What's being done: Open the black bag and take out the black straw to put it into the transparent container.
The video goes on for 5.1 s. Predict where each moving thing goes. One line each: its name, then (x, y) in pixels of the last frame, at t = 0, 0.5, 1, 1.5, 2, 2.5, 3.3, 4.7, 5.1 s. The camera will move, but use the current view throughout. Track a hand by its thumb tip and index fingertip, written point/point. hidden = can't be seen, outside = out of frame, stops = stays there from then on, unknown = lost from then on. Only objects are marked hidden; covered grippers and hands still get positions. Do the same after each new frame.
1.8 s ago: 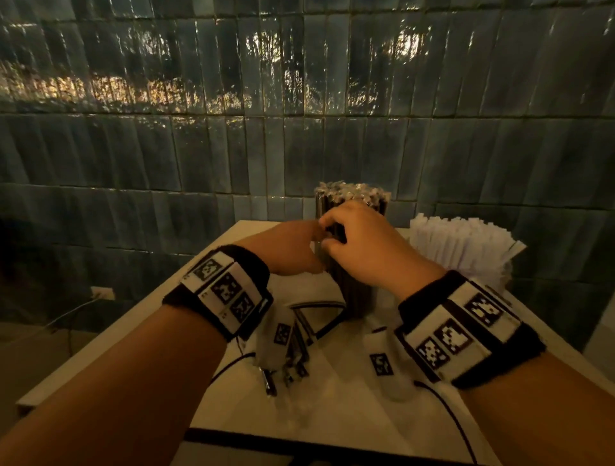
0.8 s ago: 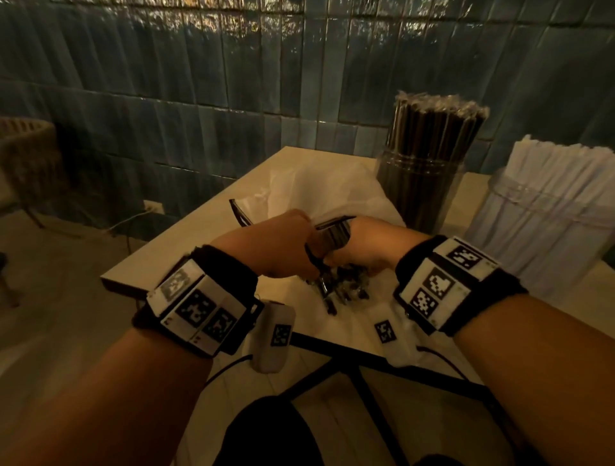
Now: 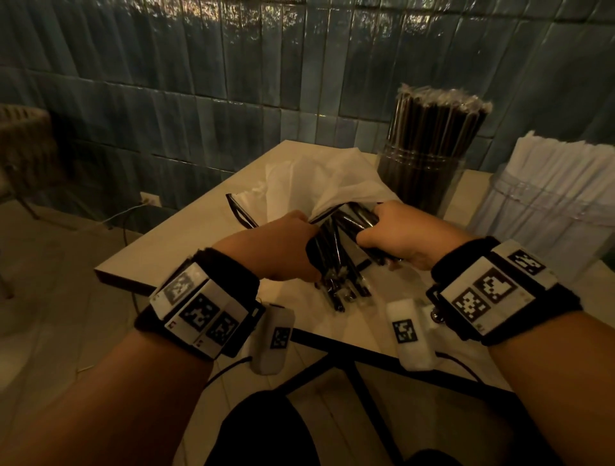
translucent black-trimmed zip bag: (332, 185) (342, 181) (348, 188) (353, 188) (453, 158) stops
bunch of wrapped black straws: (365, 231) (388, 233) (392, 243) (424, 246) (448, 237) (415, 139) (449, 96) (447, 79) (442, 81)
left hand: (323, 276)/(320, 236) (337, 276)/(342, 217) (341, 290)/(352, 259) (347, 279)/(341, 252) (449, 272)/(471, 195) (445, 151)/(435, 145) (466, 118)/(438, 57) (417, 188)/(417, 150) (415, 191)/(415, 150)
right hand: (353, 242)/(358, 234) (391, 249)/(391, 243) (391, 259)/(389, 256) (441, 261)/(434, 262) (448, 242)/(438, 238) (438, 192)/(455, 132) (413, 125)/(423, 111) (421, 74)/(436, 91) (426, 53)/(440, 60)

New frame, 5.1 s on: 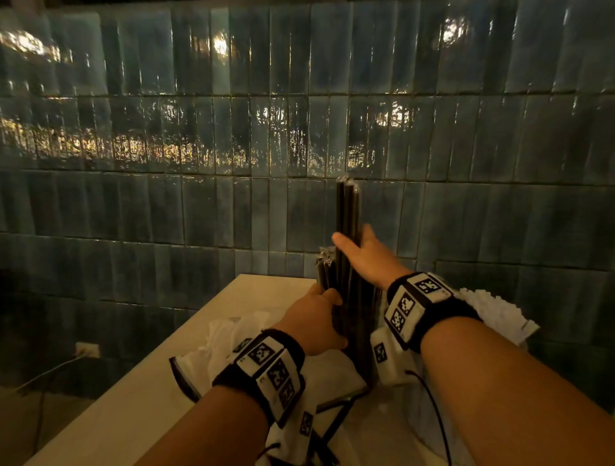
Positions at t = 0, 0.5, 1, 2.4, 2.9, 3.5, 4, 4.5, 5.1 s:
translucent black-trimmed zip bag: (332, 380) (332, 380) (332, 380) (332, 380) (332, 380) (277, 392) (270, 382) (258, 372) (313, 370)
bunch of wrapped black straws: (348, 250) (345, 260) (346, 264) (342, 289) hidden hidden hidden hidden hidden
bunch of wrapped black straws: hidden hidden hidden hidden hidden hidden (283, 421) (286, 393) (328, 391)
left hand: (348, 340)/(342, 300) (349, 342)/(343, 299) (345, 342)/(341, 301) (349, 352)/(343, 303) (340, 359)/(345, 307) outside/(297, 413) (279, 450)/(283, 368) (266, 455)/(281, 378) (343, 432)/(337, 356)
right hand: (330, 236)/(345, 233) (328, 271)/(354, 268) (327, 215)/(329, 177) (334, 256)/(332, 250) (318, 304)/(318, 297) (298, 443)/(324, 434) (272, 458)/(292, 442) (292, 407)/(296, 413) (314, 395)/(320, 406)

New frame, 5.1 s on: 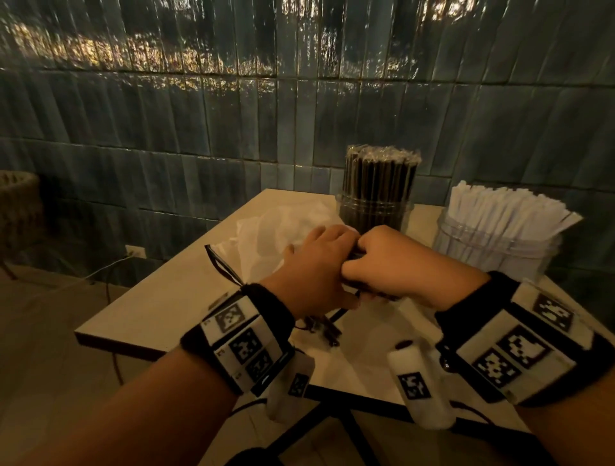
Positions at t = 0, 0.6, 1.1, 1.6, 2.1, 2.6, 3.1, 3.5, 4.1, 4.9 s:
bunch of wrapped black straws: (356, 269) (335, 207) (343, 200) (352, 219) (380, 184) (398, 90) (385, 122) (371, 149) (373, 157) (369, 177)
left hand: (366, 303)/(365, 244) (351, 214)/(343, 207) (373, 201)/(365, 192) (351, 133)/(376, 129) (355, 154)/(348, 103) (362, 221)/(376, 199) (374, 221)/(377, 203) (374, 218)/(380, 199) stops
right hand: (342, 270)/(347, 278) (353, 268)/(343, 220) (318, 225)/(322, 188) (323, 244)/(328, 213) (348, 190)/(354, 183) (367, 92)/(379, 83) (362, 121)/(378, 117) (351, 154)/(371, 156) (365, 163)/(377, 163) (366, 149)/(365, 142)

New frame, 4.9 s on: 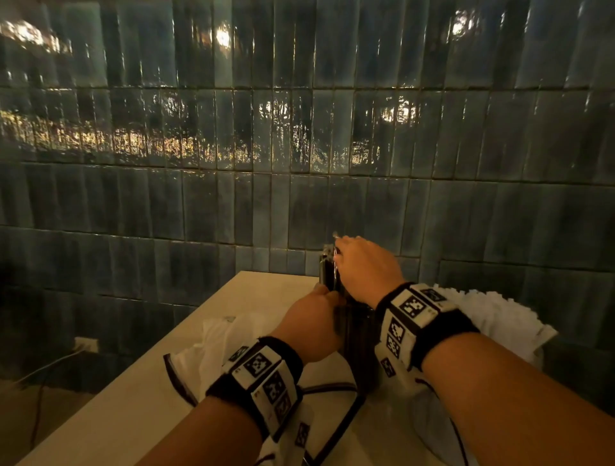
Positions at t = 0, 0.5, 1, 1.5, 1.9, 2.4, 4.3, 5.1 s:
translucent black-trimmed zip bag: (325, 375) (325, 375) (325, 375) (325, 375) (325, 375) (271, 373) (332, 389) (332, 389)
bunch of wrapped black straws: outside outside outside outside outside outside (283, 433) (268, 383)
left hand: (350, 319)/(354, 306) (350, 324)/(356, 301) (351, 324)/(356, 308) (353, 322)/(360, 310) (352, 352)/(353, 315) (287, 454)/(290, 436) (301, 388)/(298, 376) (291, 362)/(293, 328)
right hand: (336, 252)/(334, 243) (321, 254)/(329, 226) (324, 266)/(323, 252) (318, 270)/(322, 257) (321, 299)/(321, 256) (295, 422)/(310, 427) (308, 361)/(285, 377) (243, 323)/(225, 279)

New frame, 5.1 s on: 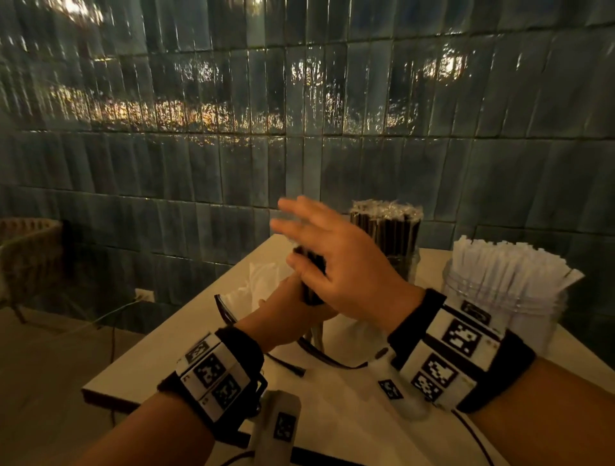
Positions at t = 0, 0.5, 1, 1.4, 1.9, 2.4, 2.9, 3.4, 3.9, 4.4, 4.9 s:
bunch of wrapped black straws: (312, 288) (306, 272) (368, 220) (392, 149) (384, 160) (374, 180) (377, 197) (375, 204) (372, 217) hidden hidden
left hand: (325, 298)/(327, 271) (327, 263)/(324, 272) (369, 238)/(346, 203) (375, 288)/(369, 242) (383, 303)/(376, 249) (387, 303)/(380, 252) (388, 301)/(379, 251) (390, 302)/(381, 250) (387, 302)/(377, 251) (388, 302)/(386, 243) (386, 306)/(382, 251)
right hand: (288, 253)/(272, 217) (332, 270)/(333, 211) (338, 229)/(331, 216) (365, 157)/(370, 158) (362, 169)/(367, 166) (358, 191)/(373, 195) (368, 175)/(383, 171) (363, 221)/(371, 215) (354, 185)/(359, 158) (355, 224)/(355, 202) (343, 201)/(363, 193)

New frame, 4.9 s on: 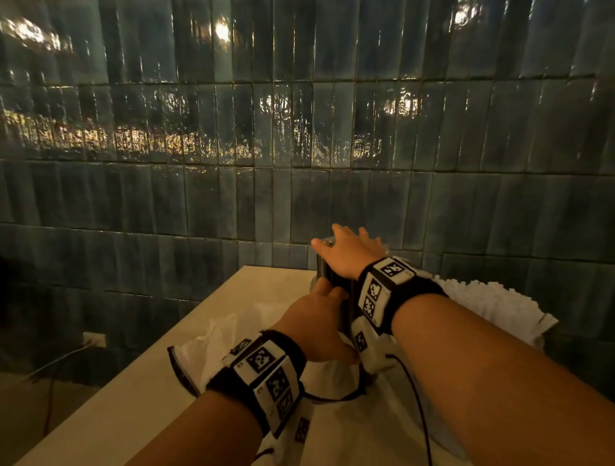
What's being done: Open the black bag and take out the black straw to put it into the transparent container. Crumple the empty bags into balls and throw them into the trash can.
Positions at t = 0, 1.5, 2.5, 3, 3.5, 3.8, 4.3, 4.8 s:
translucent black-trimmed zip bag: (330, 378) (270, 392) (254, 347) (267, 338) (273, 329) (293, 308) (326, 294) (326, 297)
translucent black-trimmed zip bag: (205, 351) (205, 351) (205, 351) (213, 386) (212, 341) (230, 306) (263, 316) (272, 320)
left hand: (359, 355)/(353, 292) (274, 373)/(273, 351) (221, 290)/(205, 293) (229, 385)/(210, 362) (254, 309)/(238, 283) (311, 296)/(314, 287) (214, 275)/(223, 246) (323, 329)/(272, 259)
right hand: (310, 240)/(331, 230) (281, 408)/(273, 334) (311, 290)/(303, 279) (317, 294)/(306, 266) (305, 300)/(308, 274) (298, 285)/(282, 288) (321, 292)/(321, 276) (310, 286)/(300, 279)

